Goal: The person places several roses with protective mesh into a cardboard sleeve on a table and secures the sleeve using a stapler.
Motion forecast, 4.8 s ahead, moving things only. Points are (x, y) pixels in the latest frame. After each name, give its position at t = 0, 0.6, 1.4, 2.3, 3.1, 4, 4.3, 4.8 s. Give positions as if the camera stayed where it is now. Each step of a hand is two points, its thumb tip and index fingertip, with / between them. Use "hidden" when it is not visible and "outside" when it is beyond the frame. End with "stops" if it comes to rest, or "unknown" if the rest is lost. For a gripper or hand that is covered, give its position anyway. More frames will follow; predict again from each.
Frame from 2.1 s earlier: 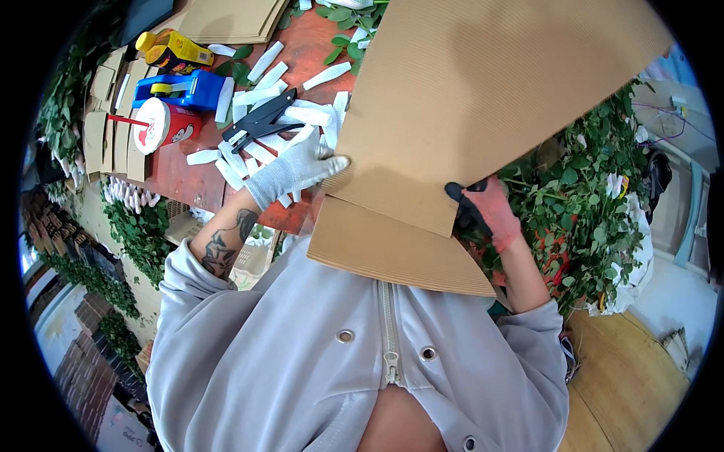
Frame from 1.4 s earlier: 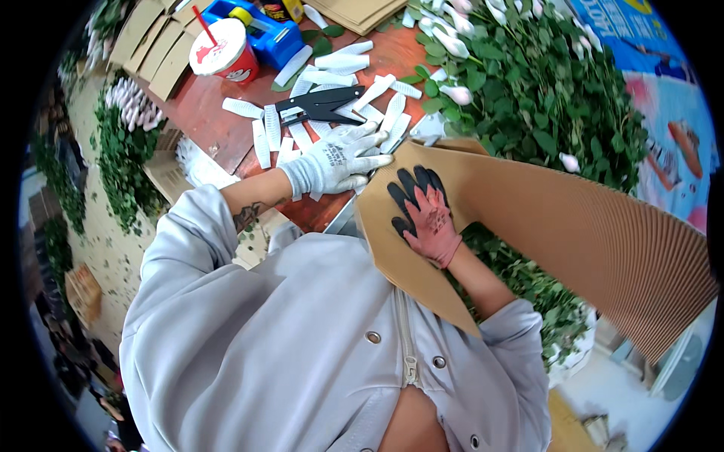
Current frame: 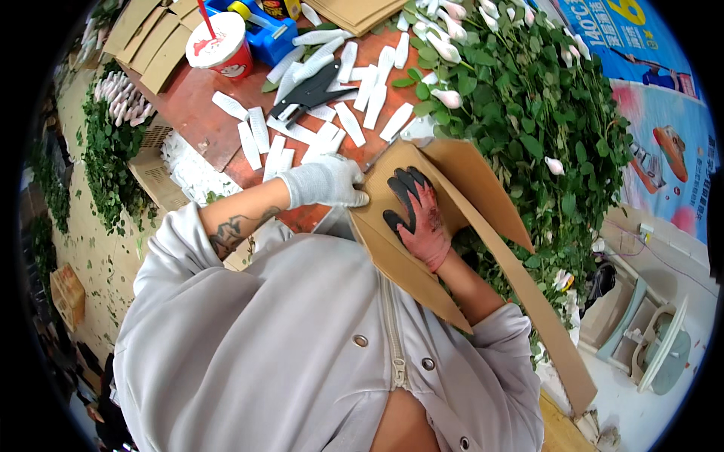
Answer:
large corrugated cardboard sheet: (452, 209) (459, 203) (454, 211) (464, 202) (474, 198) (468, 197) (475, 192) (445, 182)
small cardboard strip: hidden hidden outside (389, 179) (395, 197) (392, 196) (400, 192) (396, 199)
black stapler: (311, 93) (328, 83) (313, 90) stops
left hand: (366, 202)/(350, 197) (321, 111)/(325, 93) outside (357, 169)/(358, 164) (375, 178)/(359, 174) (376, 182)/(362, 171) (379, 219)/(391, 208) (373, 218)/(384, 212)
right hand: (394, 227)/(407, 191) (381, 232)/(391, 199) (381, 235)/(391, 206) (368, 225)/(390, 189) (411, 203)/(408, 188) (413, 197)/(422, 207) (411, 200)/(425, 205) (452, 190)/(460, 176)

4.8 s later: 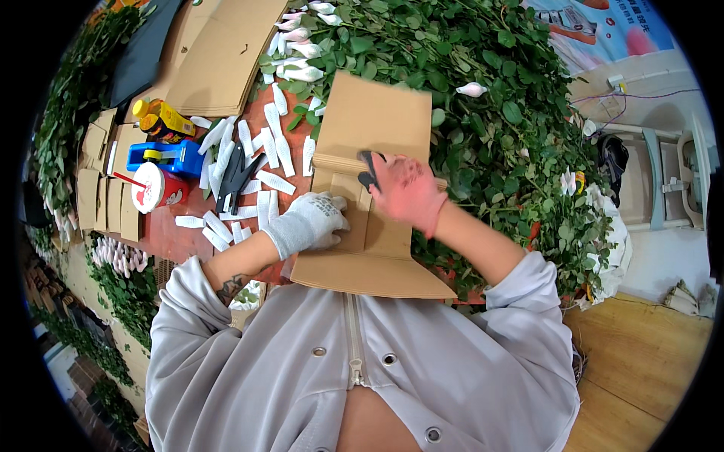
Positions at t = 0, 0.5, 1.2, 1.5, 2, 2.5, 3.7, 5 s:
large corrugated cardboard sheet: (371, 175) (366, 189) (367, 169) (368, 183) (366, 181) (410, 174) (377, 171) (373, 167)
small cardboard strip: (352, 212) (347, 213) (342, 193) (349, 212) (337, 207) (340, 226) stops
bunch of pink roses: hidden hidden hidden hidden hidden (579, 196) (686, 286) (364, 210)
left hand: (336, 240)/(344, 229) (325, 219)/(344, 226) (340, 226)/(344, 216) (310, 217)/(325, 213) (306, 222)/(298, 216) (329, 282)/(342, 254) (327, 262)/(336, 249) (309, 210)/(303, 210)
right hand: (372, 178)/(376, 162) (373, 168)/(370, 146) (394, 279)/(391, 250) (396, 253)/(383, 228) (346, 243)/(342, 234) (577, 203)/(590, 201) (678, 292)/(682, 285) (395, 239)/(392, 201)

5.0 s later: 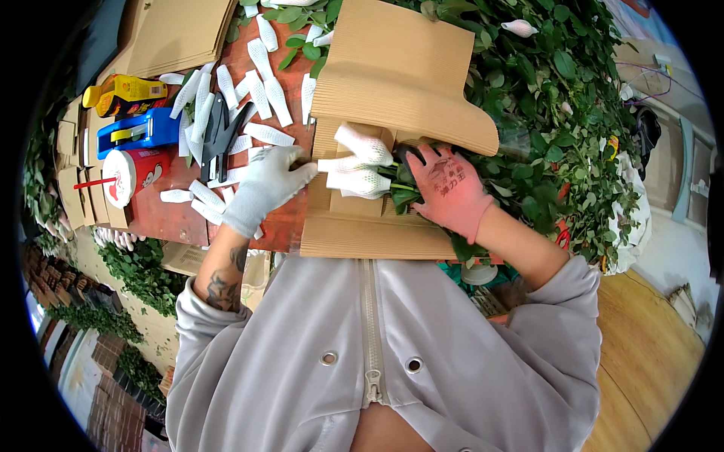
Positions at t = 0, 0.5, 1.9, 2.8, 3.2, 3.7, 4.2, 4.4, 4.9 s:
bunch of pink roses: (379, 167) (381, 166) (377, 175) (366, 173) (363, 175) (359, 175) (372, 178) (372, 177) (366, 175)
white mesh bud sleeve: hidden hidden (362, 211) (341, 207) (338, 208) (243, 182) hidden hidden hidden
white mesh bud sleeve: hidden hidden (362, 180) (349, 186) stops
white mesh bud sleeve: hidden hidden (376, 163) (360, 164) stops
left hand: (311, 169)/(304, 168) (332, 173)/(344, 152) (353, 178)/(372, 152) (323, 184)/(322, 157) (315, 211)/(306, 206) (233, 195)/(232, 187) (342, 234)/(345, 220) (340, 234)/(343, 221) (328, 192)/(333, 172)
right hand: (417, 204)/(415, 156) (413, 201)/(408, 170) (394, 217)/(399, 201) (376, 223)/(377, 201) (374, 219)/(376, 202) (370, 214)/(369, 202) (384, 218)/(392, 207) (387, 209)/(393, 193) (383, 198)/(378, 188)

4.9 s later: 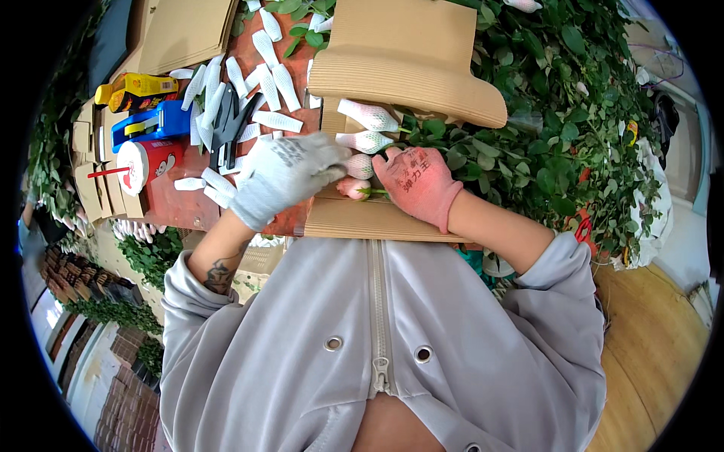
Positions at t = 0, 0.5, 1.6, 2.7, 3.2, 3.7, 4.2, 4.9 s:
white mesh bud sleeve: (369, 115) (369, 115) (369, 115) (365, 126) (303, 106) hidden hidden hidden
left hand: (337, 171)/(342, 151) (298, 156)/(310, 132) (339, 145)/(344, 136) (351, 160)/(361, 138) (279, 122)/(296, 103) (332, 200)/(362, 196) (337, 195)/(369, 176) (337, 182)/(364, 165)
right hand: (394, 178)/(390, 167) (387, 176)/(385, 166) (398, 160)/(392, 142) (402, 147)/(393, 121) (403, 139)/(393, 117) (395, 178)/(394, 163) (399, 175)/(398, 170) (397, 168)/(403, 153)

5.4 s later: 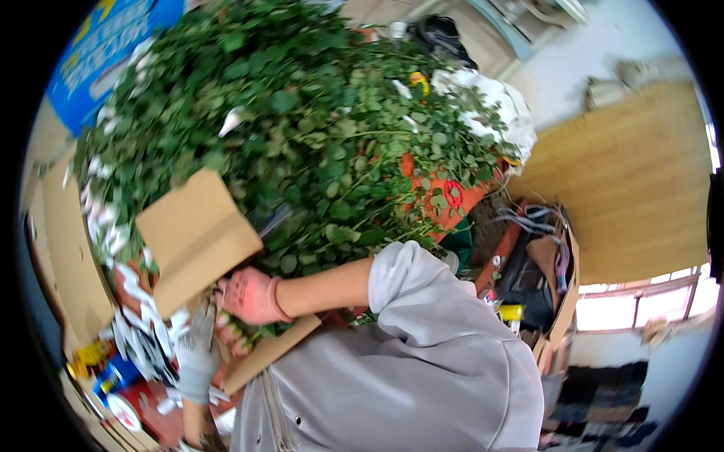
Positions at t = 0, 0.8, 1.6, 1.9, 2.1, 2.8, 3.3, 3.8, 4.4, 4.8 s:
single rose with mesh-covered bud: (231, 122) (231, 122) (292, 1) (544, 40) (580, 44) outside (609, 6) outside (263, 31) hidden
single rose with mesh-covered bud: hidden hidden hidden hidden hidden hidden hidden hidden (254, 51) outside
left hand: (208, 338)/(209, 312) (200, 340)/(209, 315) (206, 342)/(212, 318) (208, 334)/(216, 308) (205, 338)/(212, 312) (206, 336)/(212, 312) (202, 342)/(202, 318) (198, 349)/(197, 328) (190, 369)/(188, 351) (185, 360)/(183, 344)
right hand: (236, 310)/(225, 295) (370, 194)/(346, 171) (314, 14)/(314, 11) (533, 41)/(529, 28) (544, 32)/(547, 31) outside (569, 11)/(568, 9) outside (304, 51)/(305, 36) (394, 4)/outside

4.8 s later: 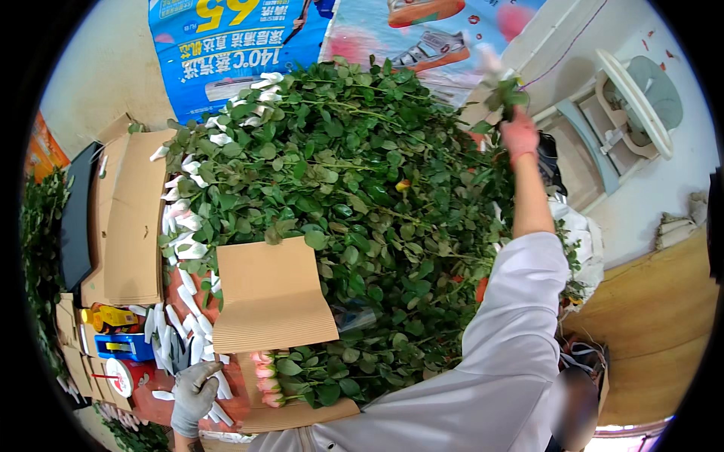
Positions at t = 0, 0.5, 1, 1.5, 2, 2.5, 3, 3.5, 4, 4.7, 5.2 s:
large corrugated cardboard sheet: (274, 319) (274, 319) (274, 319) (274, 319) (274, 319) (276, 322) (284, 410) (276, 397) (276, 397) (280, 374) (277, 319)
single rose with mesh-covered bud: (489, 59) (512, 27) outside hidden hidden hidden hidden hidden hidden hidden hidden
single rose with mesh-covered bud: hidden hidden hidden hidden hidden hidden (217, 284) (241, 306) (622, 74) hidden hidden
left hand: (213, 382)/(218, 369) (201, 378)/(206, 364) (189, 365)/(198, 351) (187, 360)/(194, 344) (178, 295)/(196, 287) (193, 284)/(205, 271) (191, 435)/(214, 424) (157, 380)/(183, 374) (183, 403)/(179, 341) (199, 388)/(212, 373) (227, 297)/(223, 243)
right hand: (509, 123)/(513, 111) (424, 14)/(425, 1) (485, 31)/(494, 28) (389, 83)/(384, 49) (457, 255)/(460, 242) (462, 221)/(463, 203) (302, 264)/(290, 253) (283, 275)/(279, 263) (563, 75)/(563, 66) (446, 45)/(446, 31) (584, 18)/(579, 3)

